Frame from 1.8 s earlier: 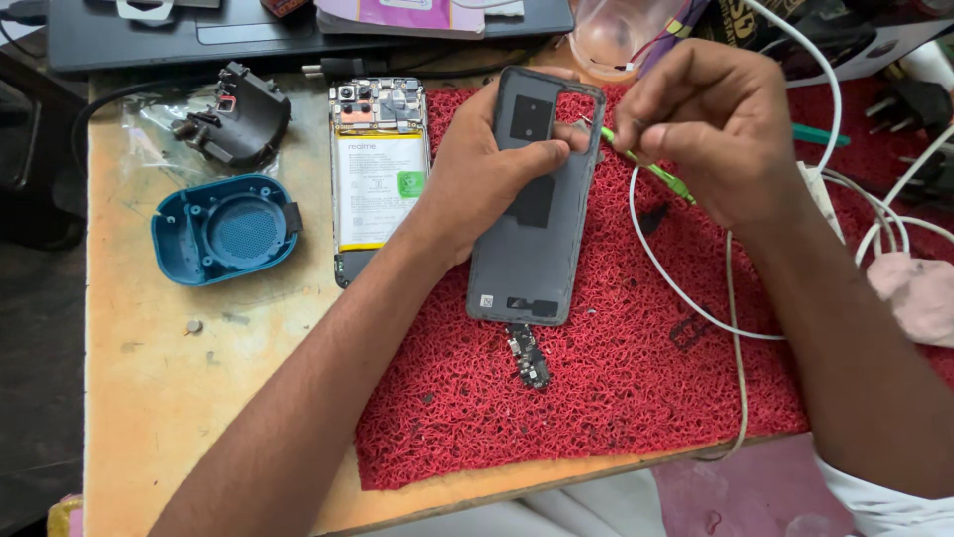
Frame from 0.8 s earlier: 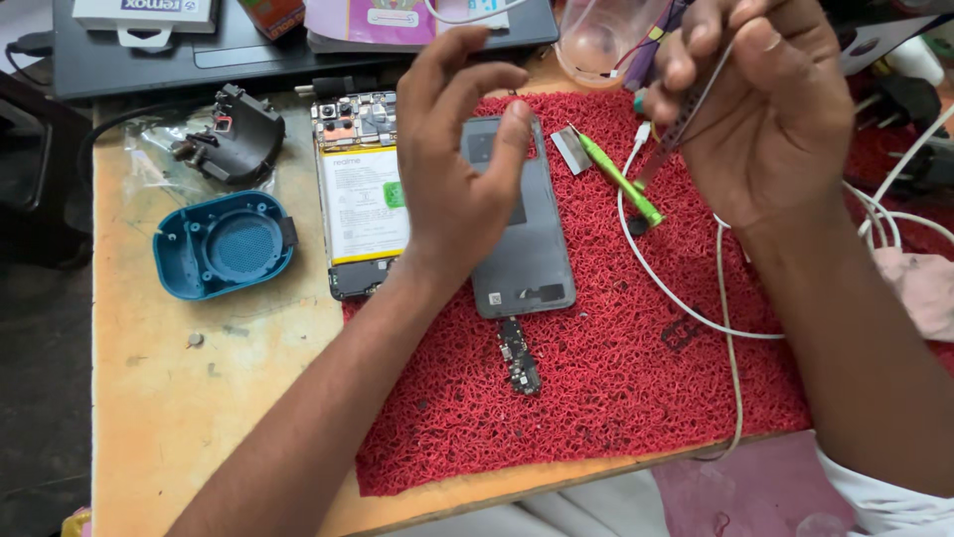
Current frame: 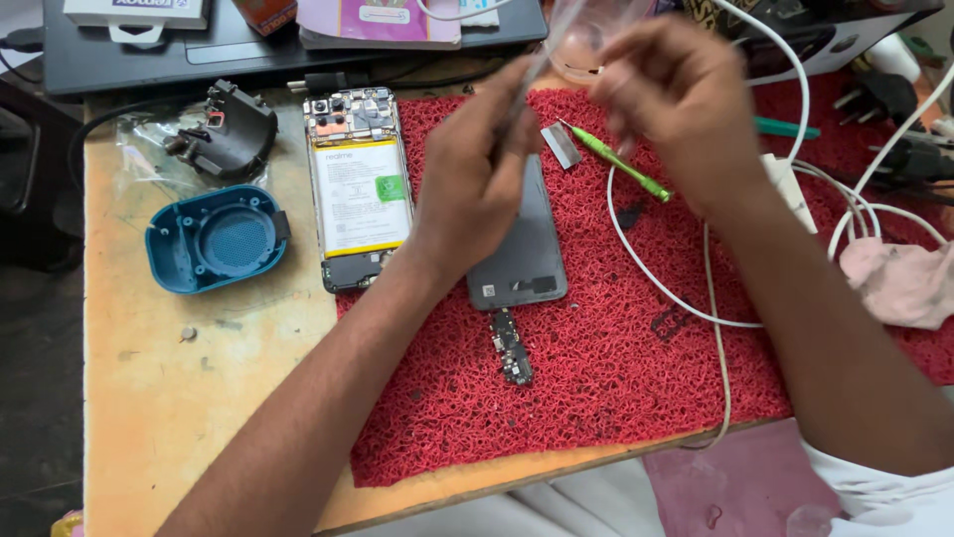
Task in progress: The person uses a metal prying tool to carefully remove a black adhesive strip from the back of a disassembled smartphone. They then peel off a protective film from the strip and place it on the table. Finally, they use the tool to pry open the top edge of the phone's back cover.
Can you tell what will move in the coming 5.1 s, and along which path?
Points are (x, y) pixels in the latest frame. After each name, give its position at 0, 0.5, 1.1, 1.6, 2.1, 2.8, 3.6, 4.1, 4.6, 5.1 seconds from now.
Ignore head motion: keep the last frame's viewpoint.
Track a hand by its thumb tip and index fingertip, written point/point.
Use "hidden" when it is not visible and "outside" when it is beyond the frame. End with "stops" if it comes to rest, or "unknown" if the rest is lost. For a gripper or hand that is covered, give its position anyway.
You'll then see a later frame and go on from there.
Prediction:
perforated metal tweezers: (537, 72) (527, 53) (521, 51) (522, 57) (541, 77) (564, 112) (530, 137) (536, 100) (549, 125) (523, 141)
small flat metal blade: (560, 145) (560, 145) (566, 146) (572, 146) (574, 88) (586, 80) (564, 95) (582, 94) (579, 102) (557, 94)
left hand: (533, 119)/(539, 51) (499, 93)/(524, 59) (496, 93)/(520, 59) (498, 97)/(516, 63) (513, 110)/(534, 78) (538, 137)/(556, 108) (564, 126)/(559, 123) (533, 120)/(548, 77) (597, 154)/(573, 101) (558, 125)/(561, 93)
right hand: (603, 68)/(599, 59) (560, 173)/(567, 132) (577, 177)/(549, 116) (578, 174)/(583, 125) (588, 93)/(608, 78) (607, 79)/(626, 78) (571, 103)/(591, 104) (590, 93)/(610, 101) (577, 114)/(608, 100) (564, 108)/(582, 91)

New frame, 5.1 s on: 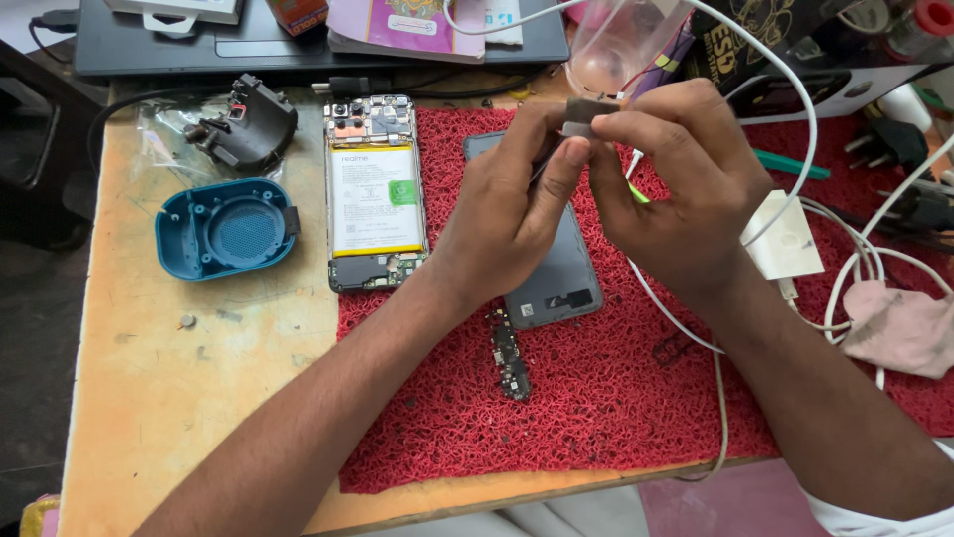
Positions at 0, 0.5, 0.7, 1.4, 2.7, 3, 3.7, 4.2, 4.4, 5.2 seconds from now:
perforated metal tweezers: (544, 161) hidden hidden hidden (535, 147) (550, 143) (539, 149) (552, 126) (557, 128) (575, 137)
left hand: (580, 148)/(585, 118) (575, 142)/(578, 122) (574, 145)/(583, 115) (570, 140)/(576, 134) (575, 137)/(571, 107) (570, 147)/(562, 112) (583, 158)/(590, 117) (570, 138)/(588, 131) (567, 134)/(587, 129) (571, 159)/(574, 147)
right hand: (587, 133)/(607, 118) (585, 132)/(600, 116) (585, 132)/(595, 120) (580, 131)/(591, 125) (581, 133)/(599, 126) (587, 130)/(596, 122) (577, 141)/(597, 128) (582, 128)/(597, 121) (580, 128)/(597, 120) (597, 129)/(588, 105)

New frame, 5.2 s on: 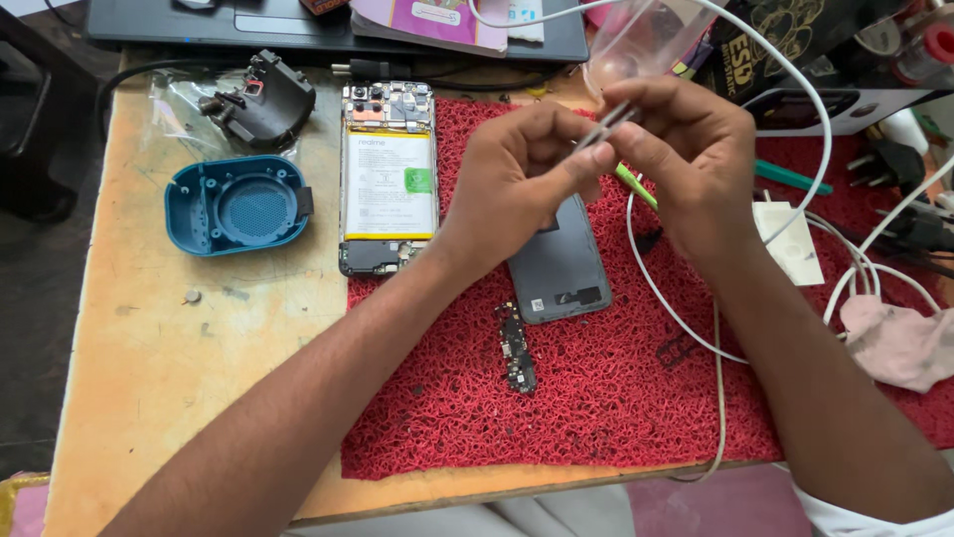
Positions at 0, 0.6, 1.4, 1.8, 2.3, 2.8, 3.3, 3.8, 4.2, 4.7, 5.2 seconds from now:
phone back cover, gray inside and blue-silver outside: (550, 230) (550, 230) (550, 230) (550, 230) (550, 230) (550, 230) (579, 210) (582, 221) (579, 230) (580, 237) (587, 237)
perforated metal tweezers: (599, 134) (605, 142) (612, 153) (589, 100) (579, 116) (601, 156) (616, 116) (604, 120) (585, 138) (599, 138) (601, 135)
small flat metal blade: (628, 113) hidden hidden (583, 136) (583, 136) (583, 136) (583, 136) hidden hidden hidden hidden
left hand: (595, 155)/(597, 144) (606, 162)/(612, 151) (602, 178)/(613, 155) (572, 118)/(592, 101) (580, 113)/(585, 77) (514, 115)/(506, 51) (531, 115)/(502, 53) (558, 143)/(571, 81) (543, 124)/(563, 97) (555, 129)/(581, 102) (563, 131)/(590, 102)
right hand: (624, 127)/(616, 103) (651, 125)/(650, 128) (756, 45)/(748, 92) (657, 102)/(640, 115) (599, 158)/(592, 128) (581, 179)/(604, 159) (617, 146)/(616, 154) (607, 142)/(609, 114) (597, 156)/(603, 134) (607, 157)/(603, 145) (607, 155)/(609, 144)

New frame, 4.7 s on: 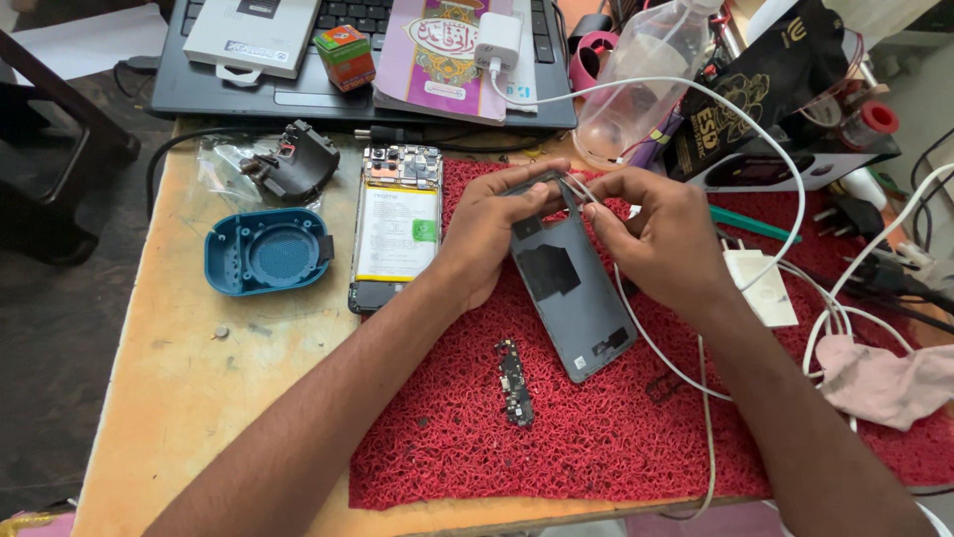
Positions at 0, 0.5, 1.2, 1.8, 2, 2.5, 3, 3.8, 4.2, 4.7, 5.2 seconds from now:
phone back cover, gray inside and blue-silver outside: (569, 279) (576, 279) (576, 279) (575, 282) (573, 281) (574, 279) (557, 269) (553, 275) (556, 274) (595, 243) (645, 245)
perforated metal tweezers: (584, 194) (586, 191) (585, 192) (583, 191) (584, 188) (583, 185) (578, 187) (571, 189) (567, 178) (604, 167) hidden
left hand: (546, 186)/(569, 163) (553, 188)/(577, 164) (553, 190)/(579, 165) (556, 194)/(579, 170) (557, 193)/(580, 170) (555, 192)/(581, 166) (529, 166)/(559, 169) (532, 169)/(557, 176) (532, 167)/(556, 178) (491, 143)/(581, 164) (574, 207)/(564, 198)
right hand: (592, 210)/(589, 200) (592, 208)/(593, 199) (590, 211)/(594, 199) (588, 208)/(598, 204) (590, 205)/(597, 201) (590, 198)/(598, 198) (581, 203)/(581, 189) (578, 199)/(582, 192) (585, 187)/(581, 172) (604, 171)/(598, 168) (577, 212)/(564, 216)

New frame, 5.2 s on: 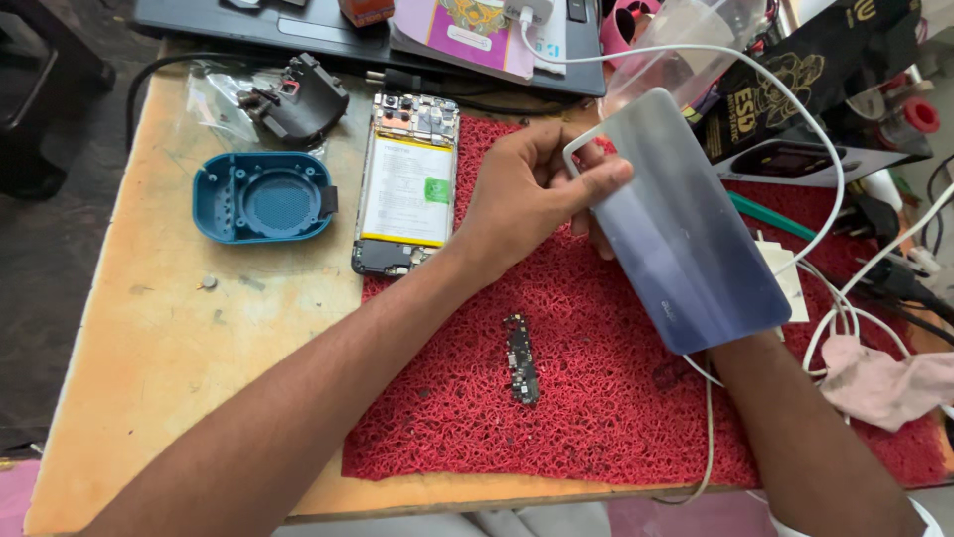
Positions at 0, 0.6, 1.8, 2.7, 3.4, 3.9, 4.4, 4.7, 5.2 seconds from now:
phone back cover, gray inside and blue-silver outside: (678, 224) (681, 225) (676, 231) (688, 228) (688, 214) (625, 205) (584, 209) (584, 213) (570, 210)
perforated metal tweezers: hidden hidden hidden hidden hidden (661, 113) (655, 133) (679, 127) (686, 135)
left hand: (618, 176)/(603, 165) (612, 166)/(605, 155) (603, 158)/(602, 154) (584, 142)/(609, 137) (589, 133)/(595, 126) (628, 185)/(630, 127) (593, 183)/(592, 131) (592, 183)/(593, 110) (580, 180)/(567, 89)
right hand: (612, 183)/(596, 186) (602, 179)/(589, 181) (600, 180)/(588, 178) (606, 185)/(595, 182) (612, 170)/(604, 163) (671, 125)/(666, 125) (650, 141)/(658, 127) (668, 130)/(676, 116) (673, 134)/(690, 124)

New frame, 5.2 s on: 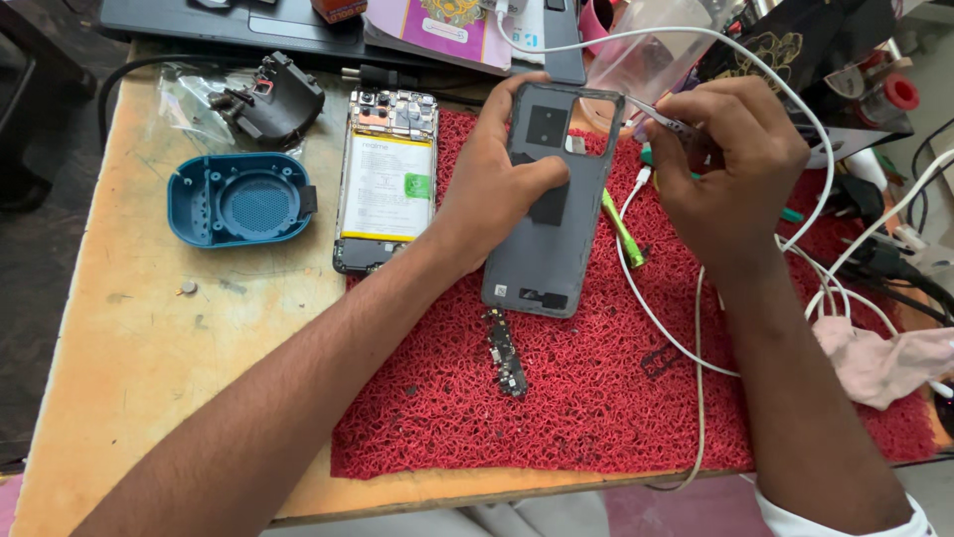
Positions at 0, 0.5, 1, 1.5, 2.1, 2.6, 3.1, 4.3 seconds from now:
perforated metal tweezers: (666, 121) (669, 122) (651, 143) (658, 143) (650, 144) stops
left hand: (561, 170)/(545, 78) (564, 170)/(540, 98) (566, 185)/(564, 88) (569, 190)/(570, 89) stops
right hand: (653, 120)/(670, 109) (654, 128)/(674, 114) (652, 153)/(661, 139) (655, 150)/(659, 138) (653, 151)/(663, 142) (656, 151)/(663, 144) stops

